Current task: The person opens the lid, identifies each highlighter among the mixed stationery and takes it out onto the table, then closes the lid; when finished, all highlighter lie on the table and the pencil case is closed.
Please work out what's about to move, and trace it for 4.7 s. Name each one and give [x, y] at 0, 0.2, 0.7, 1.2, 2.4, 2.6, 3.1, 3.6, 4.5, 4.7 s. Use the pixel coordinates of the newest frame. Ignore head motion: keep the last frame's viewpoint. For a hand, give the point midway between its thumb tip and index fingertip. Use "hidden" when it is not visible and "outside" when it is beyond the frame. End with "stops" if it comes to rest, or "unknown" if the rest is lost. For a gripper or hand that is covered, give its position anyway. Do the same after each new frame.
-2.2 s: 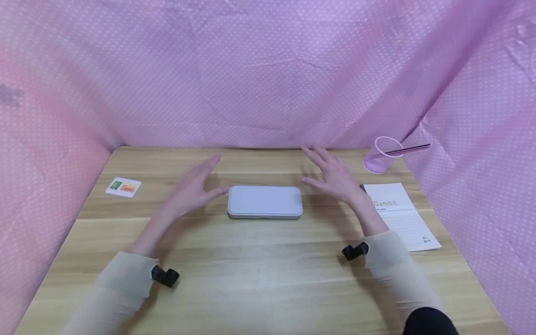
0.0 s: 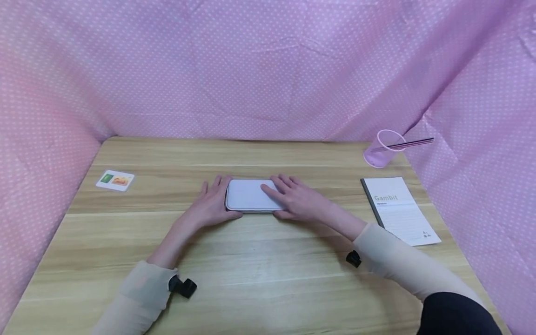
pale lavender hinged pencil case: [263, 195] [262, 196] [262, 196] [262, 195] [264, 195] [265, 192] [265, 185] stops
right hand: [265, 201] [266, 201] [266, 200] [266, 201] [269, 188] [273, 174] [284, 153] [286, 146] [284, 164] [268, 179]

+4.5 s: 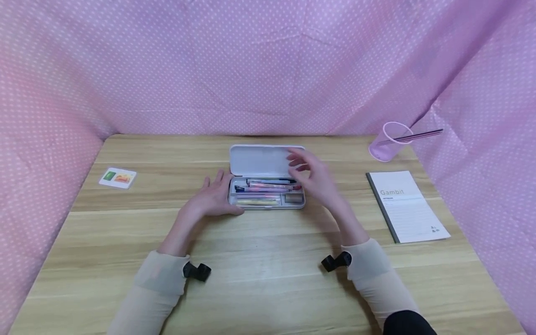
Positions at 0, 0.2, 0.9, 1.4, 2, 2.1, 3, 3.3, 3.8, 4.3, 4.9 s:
yellow highlighter: [257, 202] [257, 202] [257, 202] [256, 203] [256, 203] [257, 202] [298, 188] [319, 179] [327, 171] stops
right hand: [286, 159] [270, 175] [256, 202] [256, 206] [258, 206] [259, 206] [306, 189] [327, 179] [333, 171] stops

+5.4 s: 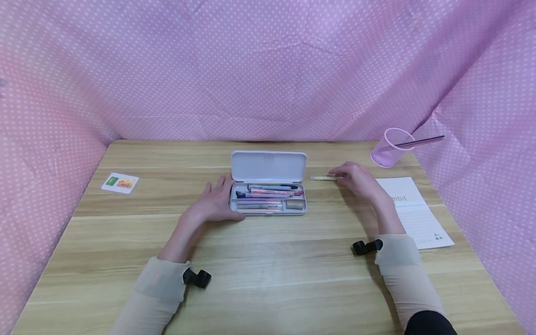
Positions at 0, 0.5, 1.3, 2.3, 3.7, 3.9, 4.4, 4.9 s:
pale blue-green highlighter: [258, 206] [258, 206] [258, 206] [258, 206] [258, 207] [258, 207] [269, 201] [316, 188]
right hand: [334, 177] [334, 174] [294, 174] [261, 205] [265, 210] [265, 210] [278, 202] [326, 189]

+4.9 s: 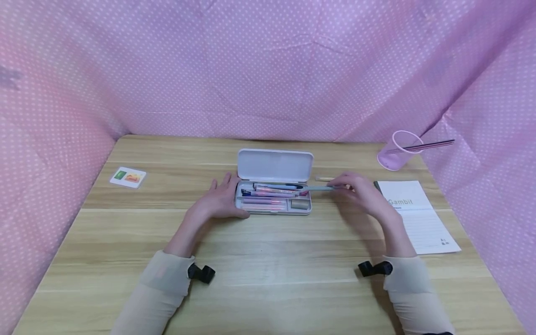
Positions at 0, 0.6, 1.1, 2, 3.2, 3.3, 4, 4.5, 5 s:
pale blue-green highlighter: [322, 188] [333, 185] stops
right hand: [332, 190] [342, 187] [342, 186] [341, 188] [343, 182] [340, 182] [289, 189] [266, 199] [264, 204]

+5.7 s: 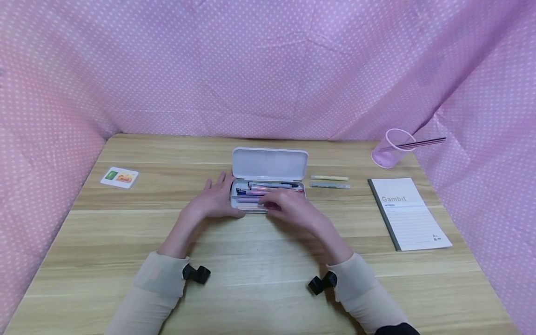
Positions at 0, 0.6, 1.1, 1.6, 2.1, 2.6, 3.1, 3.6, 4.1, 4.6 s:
peach pink highlighter: [257, 206] [257, 206] [258, 206] [259, 206] [282, 198] [323, 191] [332, 190] stops
right hand: [260, 210] [260, 210] [260, 209] [259, 209] [285, 200] [325, 193] [335, 193] stops

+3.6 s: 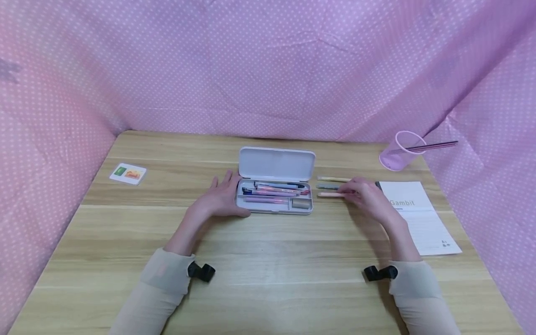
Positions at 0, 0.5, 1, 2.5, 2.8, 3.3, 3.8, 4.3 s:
right hand: [341, 196] [340, 197] [340, 197] [290, 183] [275, 189] [269, 199] [270, 204] [271, 204]

